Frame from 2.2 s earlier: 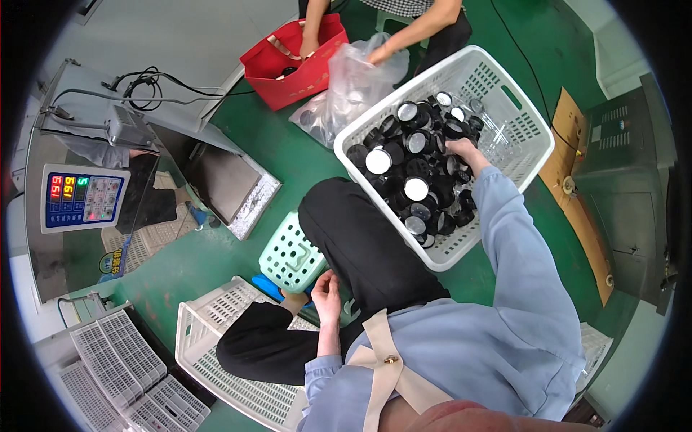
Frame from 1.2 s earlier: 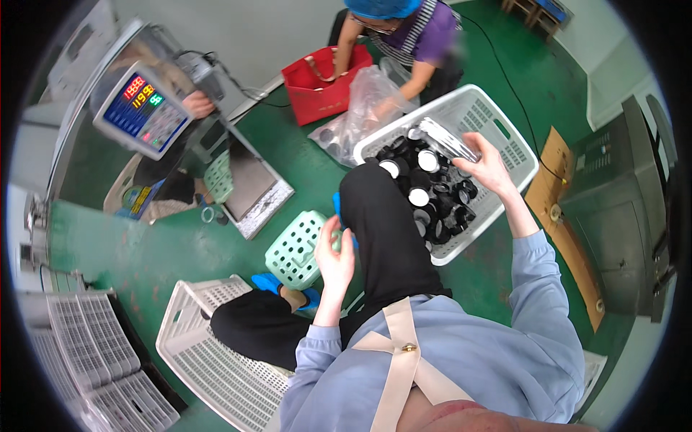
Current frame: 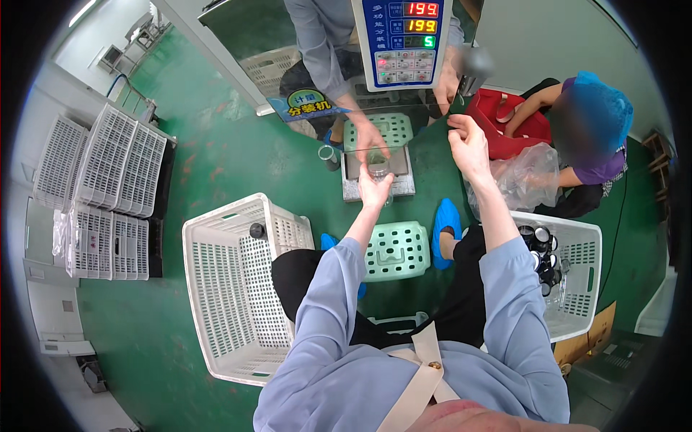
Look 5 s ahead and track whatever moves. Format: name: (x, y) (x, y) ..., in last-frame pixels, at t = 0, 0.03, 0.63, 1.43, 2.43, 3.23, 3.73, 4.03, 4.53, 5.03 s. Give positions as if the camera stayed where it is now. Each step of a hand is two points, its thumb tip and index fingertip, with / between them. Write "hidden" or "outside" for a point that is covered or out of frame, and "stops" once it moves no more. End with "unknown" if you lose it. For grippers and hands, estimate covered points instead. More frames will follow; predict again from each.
clear plastic jar: (377, 171) (377, 171) (377, 167) (377, 169) (372, 174) (375, 174) (385, 169) (381, 169) (383, 185) (388, 239)
left hand: (392, 175)/(364, 160) (393, 174)/(365, 159) (391, 173)/(367, 161) (390, 172)/(366, 159) (386, 176)/(359, 165) (388, 175)/(362, 163) (397, 173)/(373, 160) (393, 170)/(370, 159) (396, 190)/(374, 172) (402, 243)/(382, 225)
right hand: (451, 131)/(451, 119) (453, 132)/(453, 119) (442, 129)/(462, 109) (459, 126)/(469, 102) (423, 146)/(411, 151) (433, 145)/(417, 149) (449, 158)/(426, 162) (497, 184)/(472, 180) (586, 242)/(568, 223) (542, 275)/(544, 274)

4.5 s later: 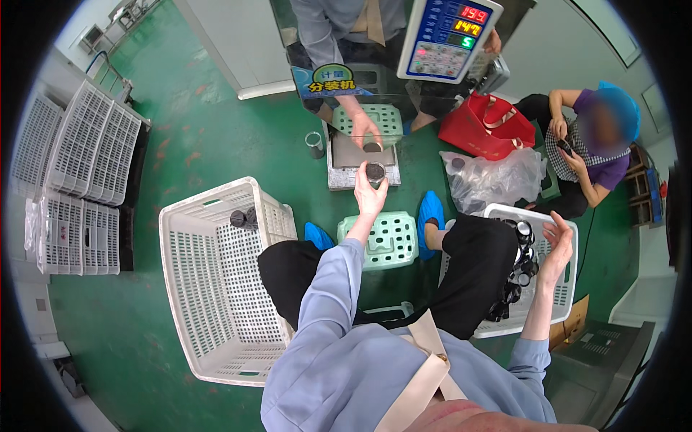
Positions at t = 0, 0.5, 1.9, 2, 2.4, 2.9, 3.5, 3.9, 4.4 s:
clear plastic jar: (374, 174) (379, 228) (412, 261) (412, 263) (412, 264) (411, 261) (414, 266) (416, 264) (421, 260)
black lid with white liner: hidden hidden (471, 236) (451, 234) (428, 232) (431, 233) (422, 262) (419, 262) (424, 259)
left hand: (387, 179)/(366, 161) (392, 232)/(373, 213) (428, 269)/(416, 240) (424, 273)/(414, 243) (423, 274)/(413, 242) (424, 271)/(412, 241) (428, 271)/(420, 242) (425, 261)/(415, 241) (431, 260)/(423, 242)
right hand: (572, 230)/(555, 214) (523, 264)/(524, 263) (466, 234)/(470, 217) (443, 236)/(450, 214) (423, 226)/(422, 224) (430, 229)/(424, 218) (413, 279)/(407, 251) (413, 260)/(411, 238) (414, 253)/(415, 232)

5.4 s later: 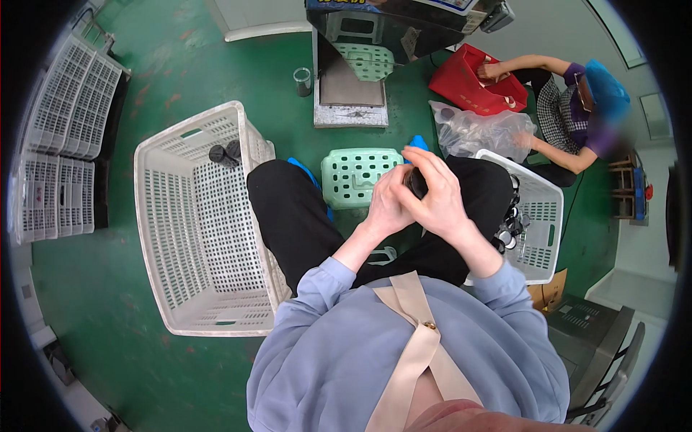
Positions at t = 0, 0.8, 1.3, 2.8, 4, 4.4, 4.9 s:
clear plastic jar: (411, 186) (416, 182) (412, 189) (416, 196) (421, 197) (150, 198) (206, 173)
black lid with white liner: (418, 183) (423, 179) (421, 186) (423, 191) (423, 192) (136, 197) (200, 168)
left hand: (423, 191)/(414, 168) (428, 193)/(421, 172) (429, 198)/(420, 173) (427, 198)/(419, 182) (432, 212)/(423, 189) (220, 169)/(190, 157) (224, 172)/(208, 177)
right hand: (406, 176)/(415, 153) (409, 175)/(414, 156) (406, 192)/(411, 153) (412, 187)/(418, 179) (406, 184)/(410, 184) (536, 117)/(530, 93) (532, 233)/(532, 235)

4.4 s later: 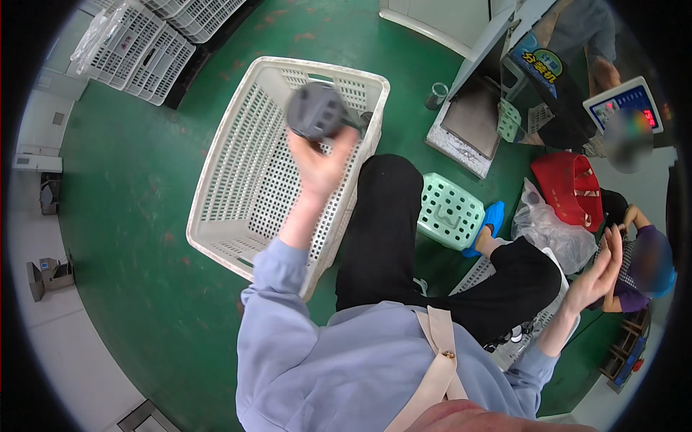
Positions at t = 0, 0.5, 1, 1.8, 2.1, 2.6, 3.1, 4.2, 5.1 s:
clear plastic jar: hidden hidden hidden hidden (510, 343) (527, 333) (573, 258) (488, 140) (489, 140)
left hand: (361, 133)/(337, 103) (322, 129)/(305, 124) (310, 113)/(306, 107) (480, 184)/(484, 185) (467, 220)/(469, 220) (483, 238)/(485, 237) (550, 261)/(579, 232) (493, 155)/(483, 129) (496, 155)/(484, 131)
right hand: (610, 254)/(616, 233) (539, 340)/(537, 342) (518, 318)/(520, 322) (511, 328)/(507, 332) (509, 333)/(500, 346) (520, 335)/(513, 343) (561, 266)/(594, 250) (628, 159)/(643, 154) (580, 184)/(589, 166)

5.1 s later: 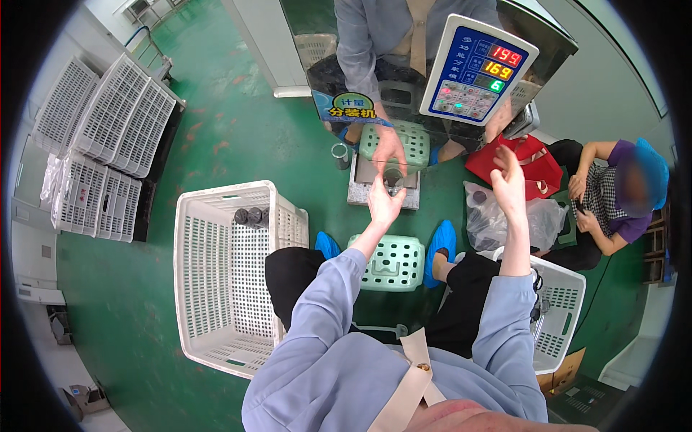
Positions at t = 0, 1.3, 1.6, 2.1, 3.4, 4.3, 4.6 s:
clear plastic jar: (393, 179) (386, 187) (391, 184) (390, 185) (387, 193) (383, 252) (389, 252)
left hand: (405, 189)/(384, 173) (401, 191)/(381, 178) (401, 191)/(382, 177) (401, 190)/(382, 178) (398, 200)/(381, 182) (396, 261)/(370, 233) (401, 261)/(386, 240)
right hand: (497, 170)/(502, 144) (434, 167)/(419, 170) (434, 167)/(428, 167) (429, 166)/(430, 170) (566, 293)/(562, 285) (510, 293)/(517, 294) (525, 299)/(525, 297)

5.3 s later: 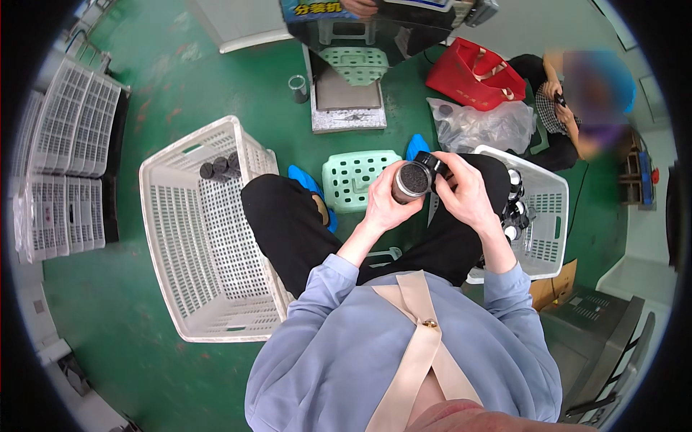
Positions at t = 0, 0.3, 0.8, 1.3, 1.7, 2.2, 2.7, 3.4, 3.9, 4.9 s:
clear plastic jar: (411, 181) (419, 192) (427, 207) (424, 200) (422, 198) (429, 205) (430, 209) (443, 238) (434, 206) (430, 211)
black lid with white liner: (429, 166) (437, 182) (435, 202) (430, 191) (430, 189) (433, 196) (435, 201) (444, 233) (432, 202) (437, 201)
left hand: (421, 195)/(407, 163) (429, 205)/(421, 168) (440, 218)/(433, 181) (433, 202)/(423, 176) (431, 204)/(420, 182) (438, 212)/(430, 184) (435, 208)/(430, 184) (443, 255)/(454, 233) (442, 220)/(438, 182) (445, 226)/(436, 192)
right hand: (440, 183)/(437, 161) (435, 202)/(437, 169) (430, 208)/(419, 186) (417, 196)/(420, 164) (421, 174)/(418, 155) (423, 197)/(422, 166) (429, 206)/(424, 168) (433, 231)/(427, 222) (423, 211)/(419, 174) (423, 189)/(424, 189)

